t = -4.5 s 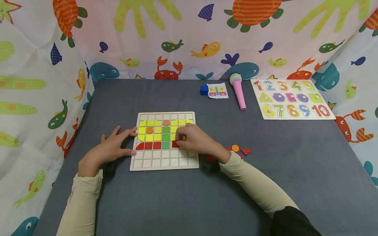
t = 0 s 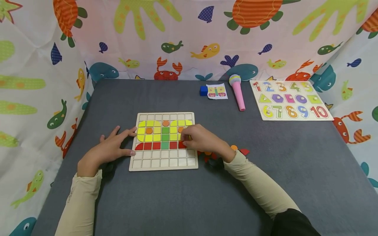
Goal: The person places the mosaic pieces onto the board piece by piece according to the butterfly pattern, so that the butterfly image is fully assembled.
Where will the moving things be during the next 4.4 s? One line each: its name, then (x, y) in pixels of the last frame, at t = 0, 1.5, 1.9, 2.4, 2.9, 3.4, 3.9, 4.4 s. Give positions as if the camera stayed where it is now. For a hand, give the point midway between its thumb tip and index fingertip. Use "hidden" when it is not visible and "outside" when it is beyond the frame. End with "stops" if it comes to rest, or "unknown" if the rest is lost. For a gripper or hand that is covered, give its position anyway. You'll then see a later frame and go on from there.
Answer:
red quarter-circle tile: (229, 151) (229, 151) (229, 151) (224, 147) (211, 141) (191, 142) stops
right hand: (184, 143) (222, 145) (230, 150) (226, 148) (214, 140) (193, 142) (191, 143) (198, 145)

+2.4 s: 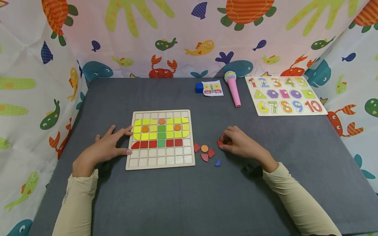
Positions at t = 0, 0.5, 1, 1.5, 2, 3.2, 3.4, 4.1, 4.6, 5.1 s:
red quarter-circle tile: (220, 144) (207, 138) (187, 140) stops
red quarter-circle tile: (197, 147) (197, 147) (197, 147) (197, 147) (197, 147) (179, 138) (166, 142) (135, 151) stops
right hand: (222, 145) (209, 137) (189, 139) (187, 141) (194, 143) (179, 139) (166, 140) (137, 148) (134, 150) (146, 147)

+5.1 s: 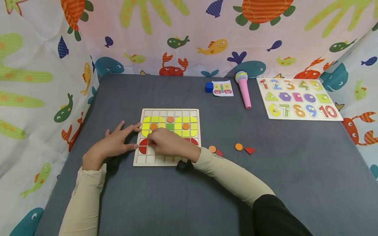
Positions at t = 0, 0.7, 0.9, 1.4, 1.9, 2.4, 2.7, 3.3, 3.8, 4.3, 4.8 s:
orange circle tile: hidden hidden (213, 149) (212, 149) (208, 148) (183, 147) (170, 146) (152, 150) stops
right hand: (154, 145) (196, 139) (205, 141) (211, 149) (209, 147) (185, 144) (172, 144) (156, 147) (155, 147) (167, 143) (193, 141)

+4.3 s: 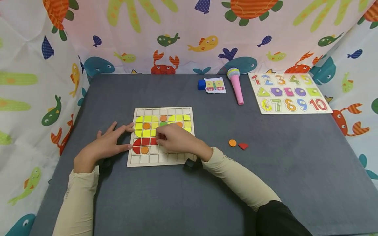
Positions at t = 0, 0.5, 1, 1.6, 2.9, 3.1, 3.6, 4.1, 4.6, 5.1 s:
red quarter-circle tile: (206, 155) (206, 155) (206, 154) (206, 152) (160, 143) (155, 147) (152, 149) stops
right hand: (160, 142) (187, 139) (204, 152) (206, 154) (164, 142) (160, 145) (157, 146) (159, 146) (190, 145) (212, 152)

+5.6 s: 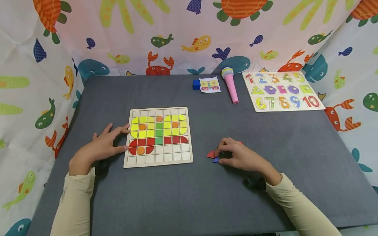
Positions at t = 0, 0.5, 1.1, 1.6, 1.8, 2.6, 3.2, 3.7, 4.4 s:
blue semicircle tile: (216, 160) (210, 153) (181, 147) (161, 145) (159, 148) stops
right hand: (218, 160) (212, 154) (184, 147) (164, 146) (162, 148) (163, 147) (182, 142) (206, 149) (209, 153)

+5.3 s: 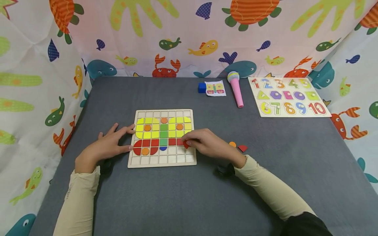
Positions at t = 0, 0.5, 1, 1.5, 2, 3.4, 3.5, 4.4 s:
red quarter-circle tile: (186, 144) (172, 147) stops
orange circle tile: (232, 144) (232, 144) (232, 144) (232, 144) (232, 144) (232, 145) (229, 145) (184, 148)
right hand: (185, 143) (174, 147) (173, 148) (175, 147) (182, 147) (233, 144) (231, 144) (187, 147)

